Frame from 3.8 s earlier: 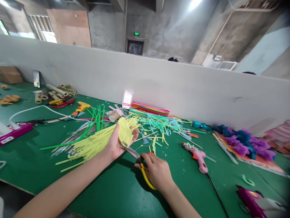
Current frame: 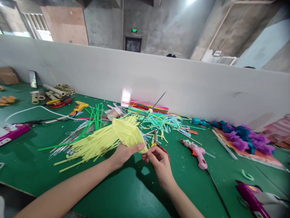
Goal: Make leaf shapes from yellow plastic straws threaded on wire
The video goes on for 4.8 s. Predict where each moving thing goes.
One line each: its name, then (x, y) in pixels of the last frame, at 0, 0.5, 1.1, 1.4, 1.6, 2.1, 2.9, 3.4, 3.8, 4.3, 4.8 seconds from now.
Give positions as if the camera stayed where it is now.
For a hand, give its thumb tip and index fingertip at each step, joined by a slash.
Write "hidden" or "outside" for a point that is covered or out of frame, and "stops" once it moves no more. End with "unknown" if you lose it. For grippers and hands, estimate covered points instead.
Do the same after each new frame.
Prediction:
left hand: (144, 145)/(145, 142) (144, 146)/(145, 143) (144, 146)/(145, 143) (145, 146)/(146, 144) (144, 145)/(145, 143) (145, 145)/(145, 143) (145, 145)/(146, 143) (145, 146)/(146, 144) (142, 142)/(146, 138) (143, 143)/(146, 134) (136, 133)/(139, 129)
right hand: (147, 151)/(148, 155) (147, 151)/(148, 154) (146, 151)/(147, 155) (146, 151)/(148, 156) (146, 151)/(147, 155) (145, 152)/(145, 155) (144, 153)/(145, 156) (143, 153)/(143, 156) (144, 151)/(144, 156) (143, 152)/(144, 156) (148, 151)/(152, 143)

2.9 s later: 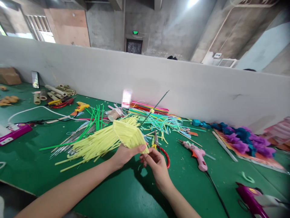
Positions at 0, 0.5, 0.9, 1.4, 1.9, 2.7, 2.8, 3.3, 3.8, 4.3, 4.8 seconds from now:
yellow leaf on wire stem: (130, 135) (130, 135) (131, 135) (132, 137) (127, 130) (133, 135) (133, 135) (132, 134) (127, 130) (128, 136) (133, 151)
left hand: (145, 146)/(146, 144) (145, 146)/(146, 145) (142, 142)/(146, 139) (143, 143)/(146, 135) (136, 134)/(139, 129) (141, 139)/(145, 135) (141, 138)/(145, 135) (131, 128)/(138, 130) (123, 121)/(137, 125) (130, 131)/(133, 126) (136, 149)/(139, 143)
right hand: (144, 153)/(145, 157) (143, 154)/(144, 156) (144, 152)/(144, 156) (143, 152)/(144, 157) (148, 151)/(152, 144) (141, 156)/(142, 155) (142, 156)/(142, 155) (154, 150)/(155, 149) (160, 148)/(160, 146) (156, 154)/(157, 148) (159, 147)/(163, 144)

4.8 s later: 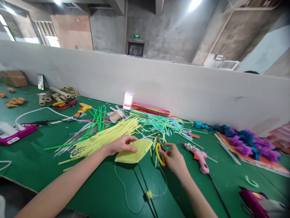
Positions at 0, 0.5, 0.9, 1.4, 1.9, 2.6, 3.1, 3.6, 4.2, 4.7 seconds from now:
yellow leaf on wire stem: (134, 152) (130, 156) (128, 156) (124, 158) (122, 154) (121, 151) (122, 152) (122, 151) (121, 152) (121, 157)
red and yellow scissors: (160, 149) (166, 146) (163, 149) (168, 143) (164, 147) (157, 152) (157, 150) (157, 149) (156, 155) (152, 155)
left hand: (138, 150)/(140, 144) (137, 154)/(141, 149) (138, 154)/(141, 150) (138, 153)/(140, 148) (136, 145)/(140, 142) (133, 139)/(139, 136) (133, 141)/(139, 137) (133, 140)/(138, 136) (134, 141)/(139, 138) (135, 146)/(138, 145)
right hand: (160, 149)/(164, 146) (164, 144)/(164, 147) (164, 148)/(160, 146) (169, 147)/(165, 140) (164, 152)/(163, 144) (160, 154)/(155, 148) (157, 153)/(157, 145) (160, 153)/(156, 144) (156, 154)/(156, 152) (148, 155)/(154, 154)

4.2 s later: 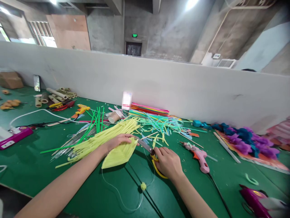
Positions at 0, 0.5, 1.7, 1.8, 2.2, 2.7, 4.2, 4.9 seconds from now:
yellow leaf on wire stem: (120, 154) (120, 158) (122, 163) (122, 163) (123, 164) (122, 164) (123, 164) (124, 162)
red and yellow scissors: (155, 156) (151, 156) (160, 149) stops
left hand: (133, 142)/(138, 139) (135, 147)/(137, 146) (139, 150)/(137, 151) (139, 149)/(136, 152) (139, 144)/(137, 152) (141, 145)/(138, 153) (140, 146)/(134, 154) (141, 154)/(137, 155)
right hand: (156, 155)/(155, 152) (147, 156)/(154, 155) (140, 142)/(141, 150) (139, 143)/(141, 149) (139, 145)/(141, 150) (138, 146)/(140, 151) (141, 150)/(142, 153) (140, 146)/(142, 151)

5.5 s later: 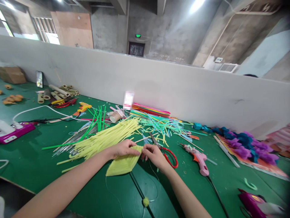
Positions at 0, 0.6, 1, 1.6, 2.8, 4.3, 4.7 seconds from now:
yellow leaf on wire stem: (125, 162) (124, 163) (128, 157) (134, 151) (139, 144) (139, 158) (139, 159)
left hand: (141, 155)/(139, 155) (140, 155)/(139, 156) (141, 149)/(139, 152) (138, 143)/(136, 147) (135, 137)/(134, 139) (141, 150)/(138, 153) (142, 150)/(137, 153)
right hand: (140, 149)/(142, 154) (139, 150)/(141, 155) (144, 145)/(145, 151) (148, 143)/(148, 147) (152, 140)/(148, 141) (141, 149)/(143, 155) (141, 150)/(143, 155)

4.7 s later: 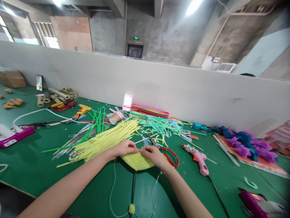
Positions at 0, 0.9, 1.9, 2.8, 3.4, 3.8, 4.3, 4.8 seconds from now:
yellow leaf on wire stem: (138, 160) (138, 159) (141, 161) (143, 161) (143, 162) (147, 161) (144, 159) (144, 159)
left hand: (141, 151)/(136, 154) (138, 149)/(134, 152) (136, 151)/(133, 152) (134, 153)/(129, 154) (132, 152)/(128, 153) (130, 153)/(126, 155) (132, 150)/(128, 151) (132, 150)/(128, 151)
right hand: (140, 150)/(142, 156) (143, 150)/(145, 156) (147, 154)/(150, 158) (152, 155)/(156, 159) (156, 160)/(160, 163) (159, 160)/(163, 163) (158, 157)/(160, 160) (157, 158)/(159, 160)

